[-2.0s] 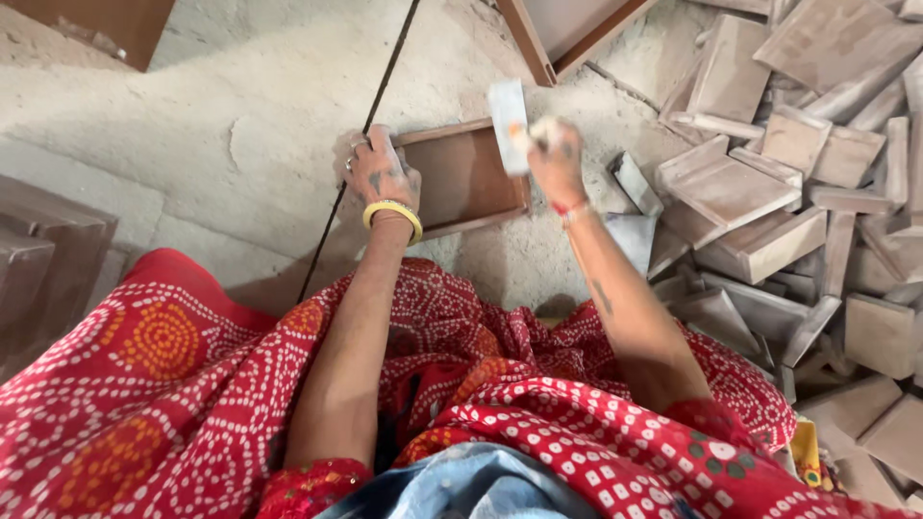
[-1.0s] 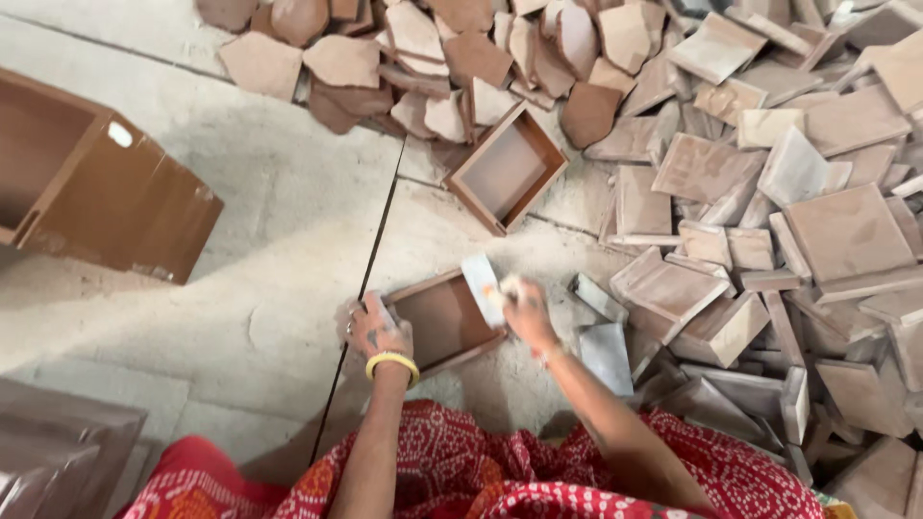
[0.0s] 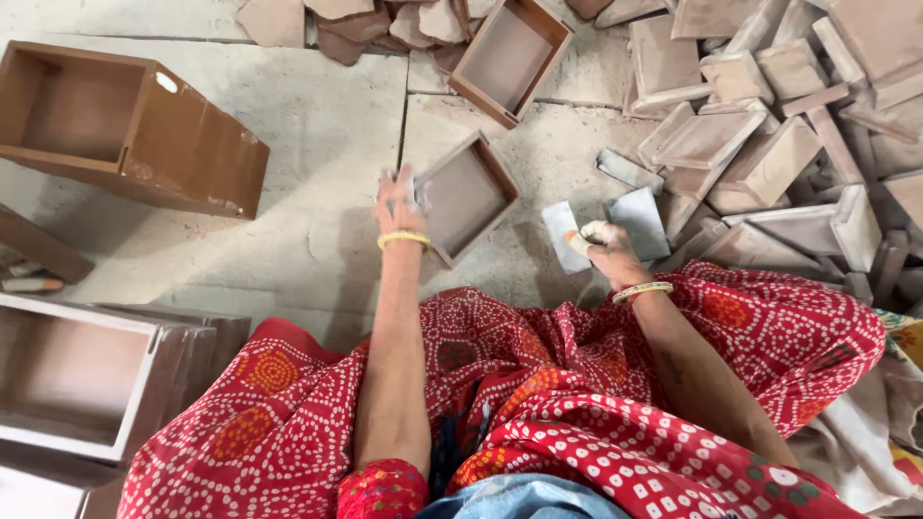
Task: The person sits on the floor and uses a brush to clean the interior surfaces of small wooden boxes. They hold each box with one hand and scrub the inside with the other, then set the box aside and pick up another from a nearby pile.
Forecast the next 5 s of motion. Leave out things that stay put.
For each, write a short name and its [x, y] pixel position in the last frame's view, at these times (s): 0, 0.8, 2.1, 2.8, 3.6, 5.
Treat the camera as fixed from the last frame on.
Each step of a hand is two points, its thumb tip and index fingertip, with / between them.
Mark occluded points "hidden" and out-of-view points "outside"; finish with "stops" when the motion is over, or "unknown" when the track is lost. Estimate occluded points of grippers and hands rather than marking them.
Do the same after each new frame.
small brown wooden box: [461, 199] [465, 171] [482, 157] [474, 163] [485, 154] [489, 150]
narrow blue-grey sanding block: [565, 236] [494, 219] stops
left hand: [428, 182]/[414, 158] [440, 178]/[443, 114] [464, 187]/[465, 120] [464, 187]/[469, 124] [476, 190]/[480, 126] [484, 192]/[489, 125]
right hand: [568, 239]/[571, 238] [541, 229]/[531, 214] [512, 236]/[502, 225] [506, 265]/[494, 250] [524, 241]/[520, 237] [526, 241]/[515, 225]

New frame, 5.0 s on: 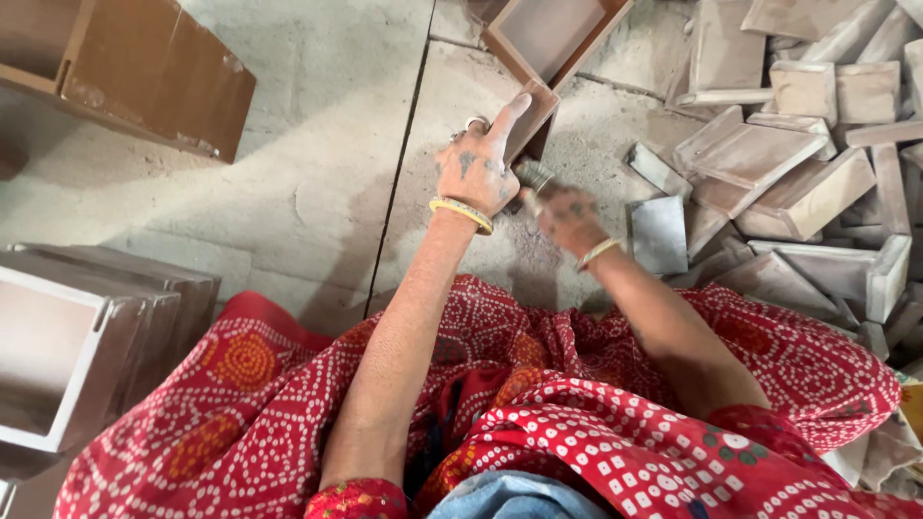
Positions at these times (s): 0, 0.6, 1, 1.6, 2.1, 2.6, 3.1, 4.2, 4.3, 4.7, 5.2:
small brown wooden box: [525, 130] [522, 142] [502, 139] [492, 142] [485, 167] stops
left hand: [502, 171]/[522, 96] [519, 184]/[480, 115] [484, 177]/[433, 144] [501, 166]/[450, 133] [475, 162]/[435, 102] [123, 371]/[160, 312] [218, 385]/[259, 315] [193, 462]/[228, 407] [232, 518]/[263, 459] [233, 508]/[264, 461] unknown
right hand: [530, 225]/[521, 205] [518, 212]/[518, 200] [467, 232]/[462, 222] [491, 255]/[479, 238] [495, 187]/[499, 176] [490, 175]/[508, 173] [499, 174]/[509, 166] [491, 178]/[504, 176] [496, 187]/[493, 174] [495, 199]/[497, 190] [500, 212]/[508, 209]

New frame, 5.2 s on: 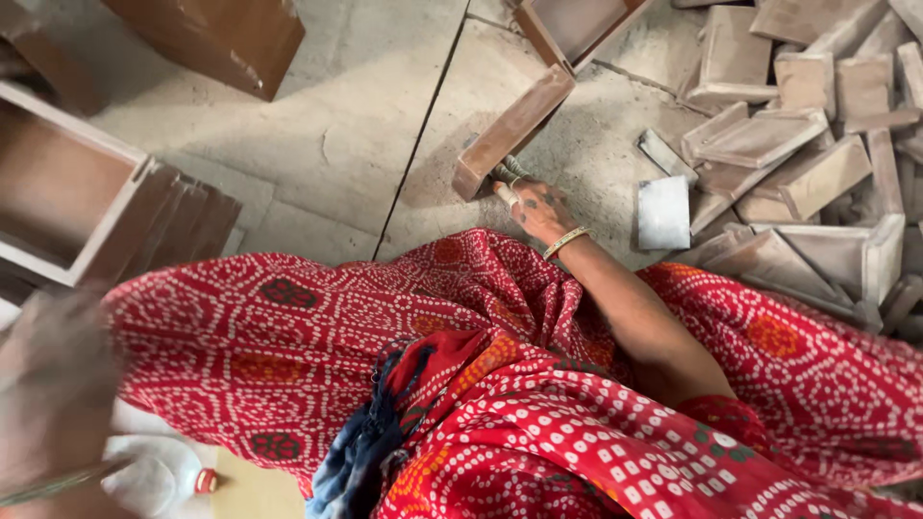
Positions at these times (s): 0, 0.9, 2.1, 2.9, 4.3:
right hand: [511, 201]/[519, 201] [488, 207]/[484, 192] [538, 195]/[513, 178] [507, 251]/[500, 236] [513, 225]/[510, 219]

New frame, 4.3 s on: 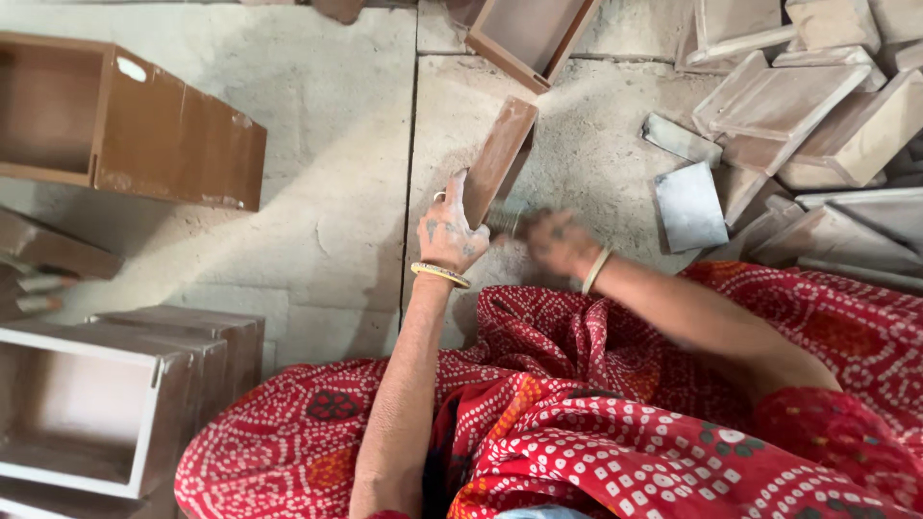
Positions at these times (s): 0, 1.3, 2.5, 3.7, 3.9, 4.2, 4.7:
small brown wooden box: [498, 161] [487, 152] [439, 153] [432, 155] [433, 157] [431, 156] [441, 152]
left hand: [479, 228]/[461, 170] [481, 220]/[436, 191] [446, 159]/[400, 134] [440, 156]/[396, 137] [436, 154]/[393, 138] [436, 158]/[393, 145] [450, 162]/[406, 145]
right hand: [529, 234]/[525, 227] [492, 238]/[483, 227] [493, 238]/[467, 220] [500, 219]/[487, 201] [490, 225]/[475, 216] [498, 198]/[474, 199] [482, 229]/[468, 214]

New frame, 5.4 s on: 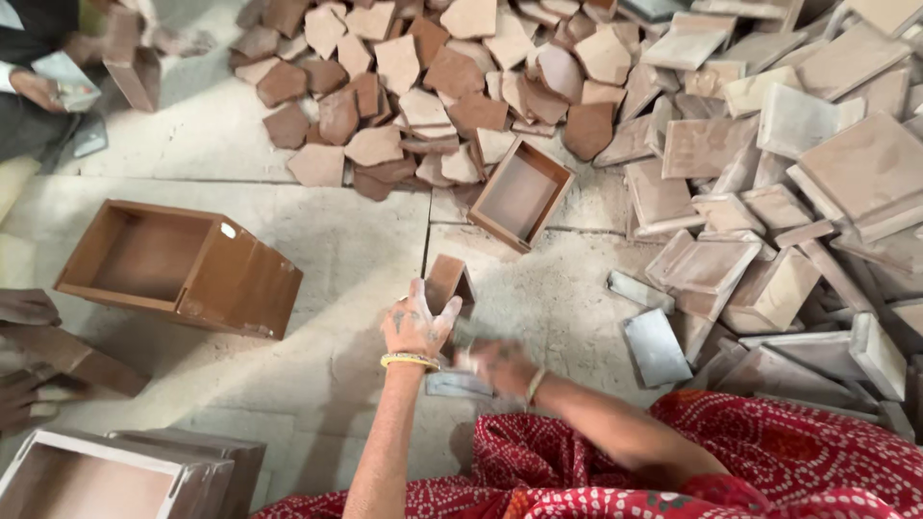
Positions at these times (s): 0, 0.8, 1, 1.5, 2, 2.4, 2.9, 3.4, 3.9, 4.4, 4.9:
small brown wooden box: [447, 296] [430, 308] [436, 313] [436, 327] [465, 295] [462, 292] [472, 288] [474, 286] [470, 288] [464, 295] [464, 297]
left hand: [458, 301]/[422, 287] [436, 326]/[391, 319] [441, 324]/[396, 310] [445, 333]/[400, 326] [482, 307]/[434, 290] [477, 307]/[435, 295] [488, 305]/[445, 293] [491, 305]/[447, 293] [486, 306]/[444, 296] [480, 310]/[436, 295] [478, 312]/[434, 300]
right hand: [472, 362]/[453, 351] [454, 399]/[443, 386] [463, 408]/[457, 396] [484, 353]/[458, 345] [503, 336]/[487, 319] [514, 338]/[487, 325] [514, 389]/[482, 377] [500, 402]/[479, 390] [493, 406]/[483, 393] [492, 376]/[476, 366] [480, 362]/[484, 355]

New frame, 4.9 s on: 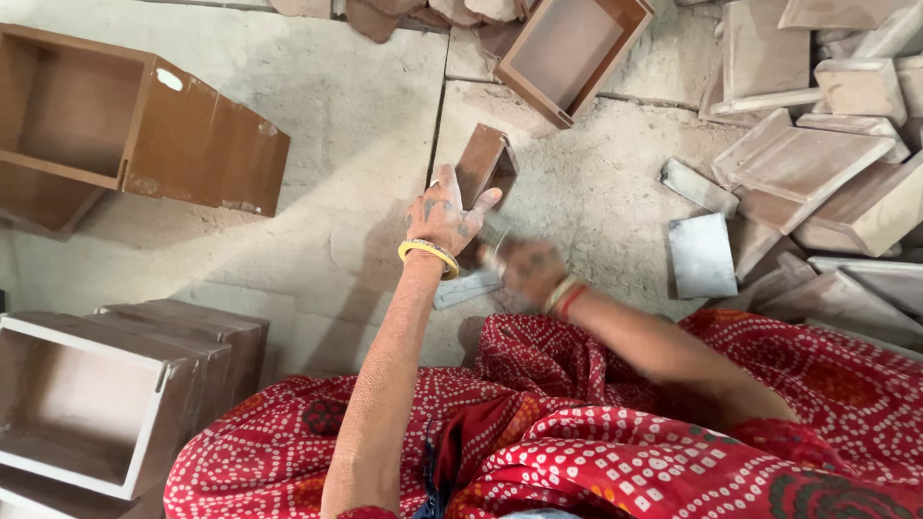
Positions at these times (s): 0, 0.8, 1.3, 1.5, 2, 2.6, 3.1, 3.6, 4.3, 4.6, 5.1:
small brown wooden box: [483, 176] [485, 176] [456, 173] [444, 188] [462, 174] [462, 174] [467, 176] [464, 179] [469, 175] [474, 177] [472, 185]
left hand: [498, 195]/[448, 175] [485, 208]/[446, 166] [451, 204]/[404, 192] [451, 183]/[397, 173] [484, 167]/[424, 151] [484, 174]/[426, 158] [491, 182]/[434, 170] [491, 182]/[432, 173] [493, 184]/[433, 168] [501, 185]/[441, 169] [466, 182]/[419, 157]
right hand: [495, 247]/[500, 239] [498, 240]/[483, 231] [462, 263]/[451, 250] [455, 264]/[455, 258] [498, 266]/[487, 243] [507, 225]/[489, 202] [510, 280]/[505, 269] [529, 243]/[494, 232] [509, 279]/[487, 265] [512, 274]/[493, 258] [500, 256]/[483, 244]

